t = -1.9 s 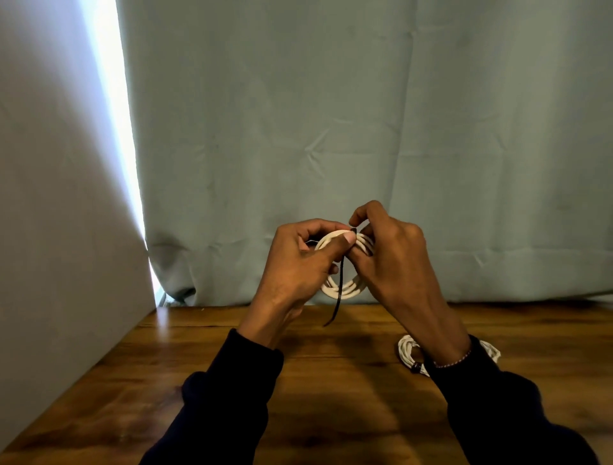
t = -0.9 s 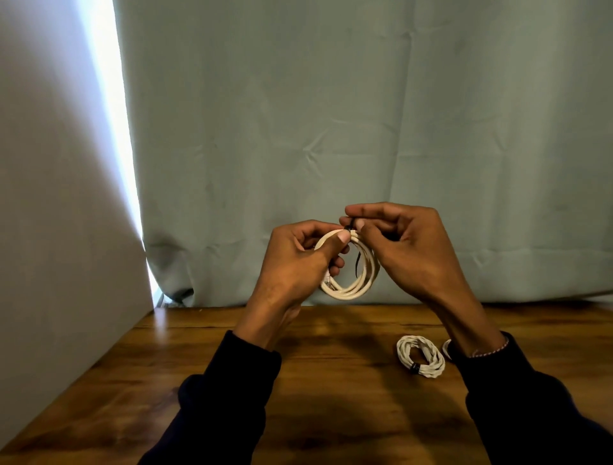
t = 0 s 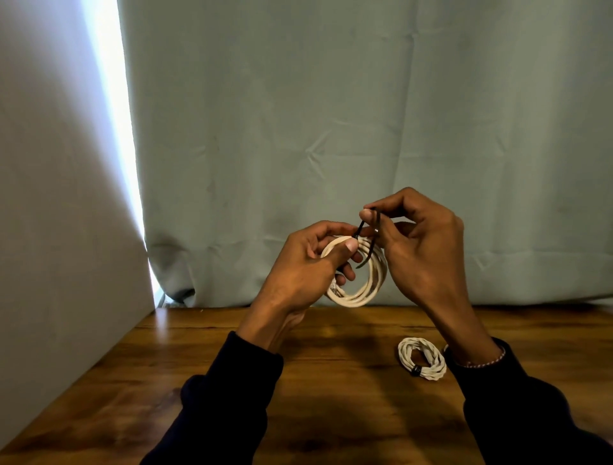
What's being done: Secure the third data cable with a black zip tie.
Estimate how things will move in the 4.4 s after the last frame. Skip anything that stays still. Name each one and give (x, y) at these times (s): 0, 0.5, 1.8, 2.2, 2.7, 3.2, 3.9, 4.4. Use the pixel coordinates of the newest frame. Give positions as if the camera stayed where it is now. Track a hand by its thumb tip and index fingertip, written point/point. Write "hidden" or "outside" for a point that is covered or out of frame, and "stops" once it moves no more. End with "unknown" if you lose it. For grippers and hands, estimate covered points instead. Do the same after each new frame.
coiled white data cable: (353, 271) (332, 254) (335, 253) (350, 268) (359, 261) (346, 272) stops
black zip tie: (366, 219) (346, 225) (327, 244) (353, 237) (362, 230) (334, 256) (338, 254) (342, 243)
left hand: (352, 241)/(357, 232) (327, 222)/(326, 222) (330, 221)/(341, 221) (345, 237)/(353, 234) (349, 246)/(355, 212) (337, 258)/(336, 247) (349, 254)/(342, 259) (337, 260)/(335, 232)
right hand: (368, 209)/(368, 207) (342, 226)/(340, 220) (348, 227)/(356, 202) (353, 245)/(355, 228) (359, 241)/(364, 225) (345, 250)/(349, 232) stops

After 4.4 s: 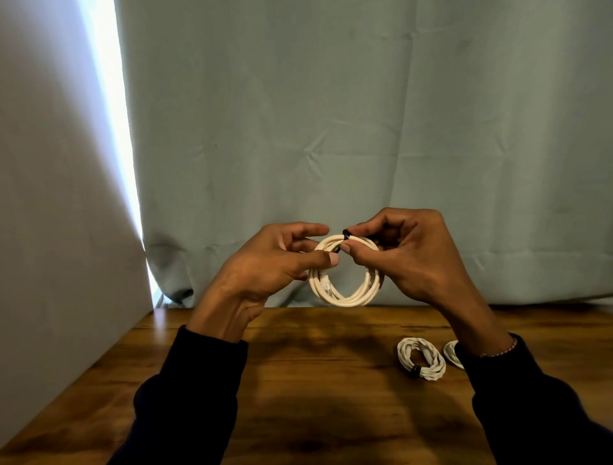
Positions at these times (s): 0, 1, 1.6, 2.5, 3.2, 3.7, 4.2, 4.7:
coiled white data cable: (346, 270) (331, 275) (342, 263) (351, 274) (365, 278) (368, 277) (357, 269) (340, 258)
black zip tie: (341, 244) (334, 228) (342, 219) (351, 238) (374, 236) (375, 234) (366, 233) (341, 228)
left hand: (336, 260)/(333, 232) (321, 247)/(329, 255) (337, 241)/(346, 242) (349, 251)/(358, 254) (364, 246)/(376, 246) (372, 238)/(377, 256) (354, 233)/(363, 243) (326, 223)/(339, 235)
right hand: (347, 248)/(349, 230) (334, 253)/(340, 233) (345, 240)/(352, 206) (360, 256)/(346, 228) (374, 218)/(378, 223) (375, 213)/(374, 216) (367, 220)/(359, 220) (353, 233)/(349, 223)

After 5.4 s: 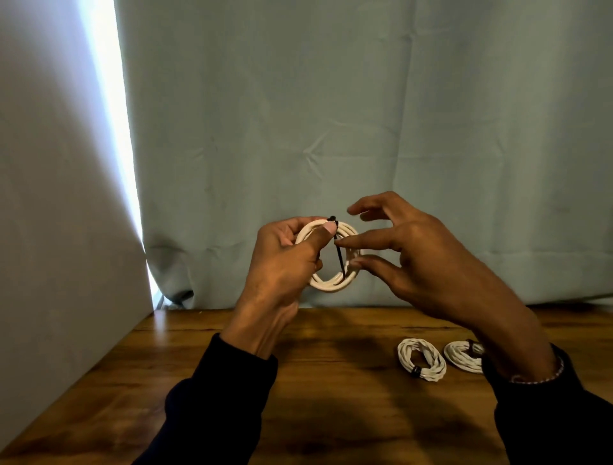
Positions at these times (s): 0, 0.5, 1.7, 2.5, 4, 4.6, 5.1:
coiled white data cable: (329, 255) (338, 262) (336, 256) (331, 254) (340, 252) stops
black zip tie: (337, 238) (346, 239) (346, 221) (341, 223) (355, 221) (351, 216) (360, 221)
left hand: (329, 224)/(333, 224) (342, 230)/(343, 227) (336, 226)/(345, 222) (336, 223)/(340, 220) (351, 222)/(347, 212) (344, 219)/(348, 218) (353, 221)/(354, 219)
right hand: (350, 261)/(334, 243) (342, 258)/(346, 229) (362, 212)/(369, 192) (364, 221)/(354, 213) (360, 225)/(379, 195) (376, 211)/(405, 187) (366, 231)/(394, 197)

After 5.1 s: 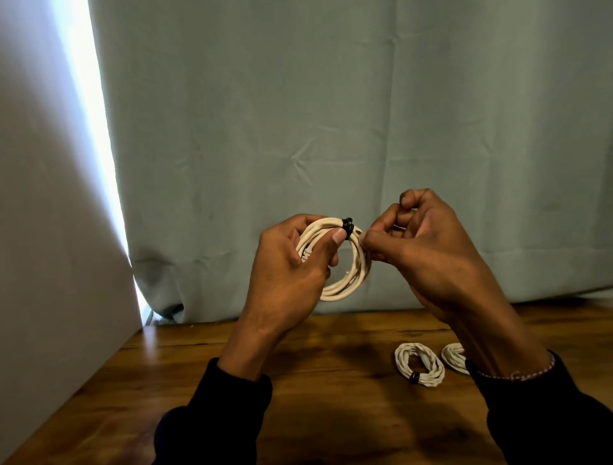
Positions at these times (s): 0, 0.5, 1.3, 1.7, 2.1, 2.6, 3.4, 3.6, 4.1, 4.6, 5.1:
coiled white data cable: (333, 259) (343, 264) (344, 269) (350, 270) (339, 263) (342, 263) (344, 270) (343, 271) (346, 270) (344, 270) (341, 269)
black zip tie: (349, 228) (362, 234) (360, 241) (365, 240) (354, 233) (354, 231) (355, 240) (352, 240) (358, 239) (355, 238) (350, 239)
left hand: (342, 228)/(342, 226) (355, 236)/(352, 226) (353, 239)/(353, 237) (358, 237)/(357, 236) (347, 230)/(348, 233) (344, 230)/(349, 234) (338, 219)/(347, 239) (333, 220)/(345, 242) (337, 221)/(353, 239) (337, 220)/(350, 240) (330, 219)/(344, 243)
right hand: (356, 238)/(382, 202) (363, 245)/(383, 207) (364, 240)/(399, 206) (369, 241)/(405, 209) (368, 235)/(374, 205) (364, 232)/(380, 199) (363, 239)/(390, 222) (357, 238)/(387, 223) (366, 239)/(392, 221) (363, 237)/(397, 219) (357, 237)/(378, 208)

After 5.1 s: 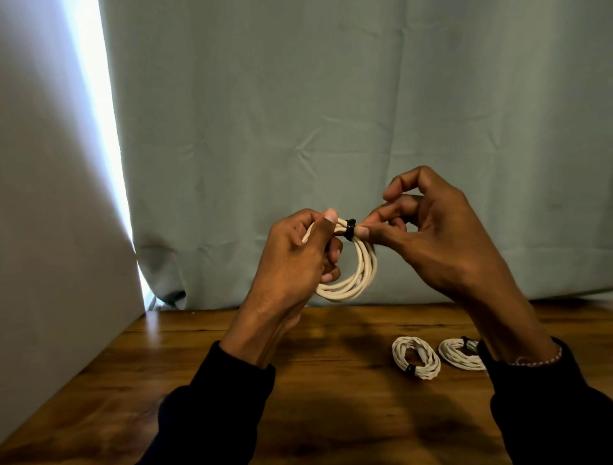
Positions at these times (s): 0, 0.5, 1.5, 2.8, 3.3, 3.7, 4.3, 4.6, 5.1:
coiled white data cable: (340, 259) (343, 262) (342, 261) (341, 244) (335, 245) (332, 247) (323, 249) (328, 241) (325, 243)
black zip tie: (351, 229) (355, 231) (355, 230) (350, 216) (344, 218) (338, 221) (325, 221) (334, 216) (332, 218)
left hand: (331, 209)/(344, 233) (336, 211)/(348, 236) (334, 209)/(349, 235) (327, 218)/(323, 204) (331, 220)/(327, 210) (327, 216)/(324, 217) (308, 220)/(306, 225) (321, 218)/(317, 223) (319, 211)/(329, 231)
right hand: (357, 227)/(379, 199) (365, 230)/(363, 235) (371, 229)/(365, 228) (346, 237)/(355, 209) (339, 238)/(354, 200) (333, 242)/(351, 201) (326, 238)/(344, 211) (332, 234)/(346, 205) (327, 235)/(338, 214)

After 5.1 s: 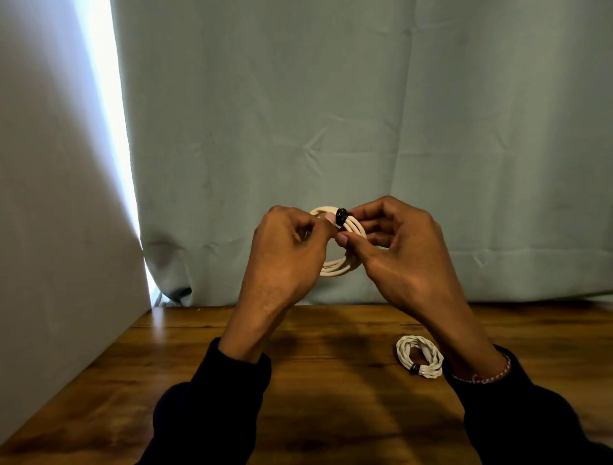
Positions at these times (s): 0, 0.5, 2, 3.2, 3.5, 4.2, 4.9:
coiled white data cable: (334, 242) (326, 237) (321, 243) (331, 215) (337, 211) (332, 216) (341, 209)
black zip tie: (341, 217) (337, 214) (334, 221) (348, 190) (351, 184) (354, 191) (359, 186)
left hand: (329, 210)/(338, 230) (326, 218)/(332, 231) (322, 219)/(294, 230) (316, 214)/(311, 205) (321, 212)/(314, 201) (312, 210)/(312, 210) (310, 217)/(310, 218)
right hand: (336, 234)/(347, 212) (335, 230)/(329, 224) (339, 238)/(326, 231) (349, 225)/(354, 219) (351, 218)/(365, 209) (352, 230)/(336, 232) (354, 221)/(348, 215)

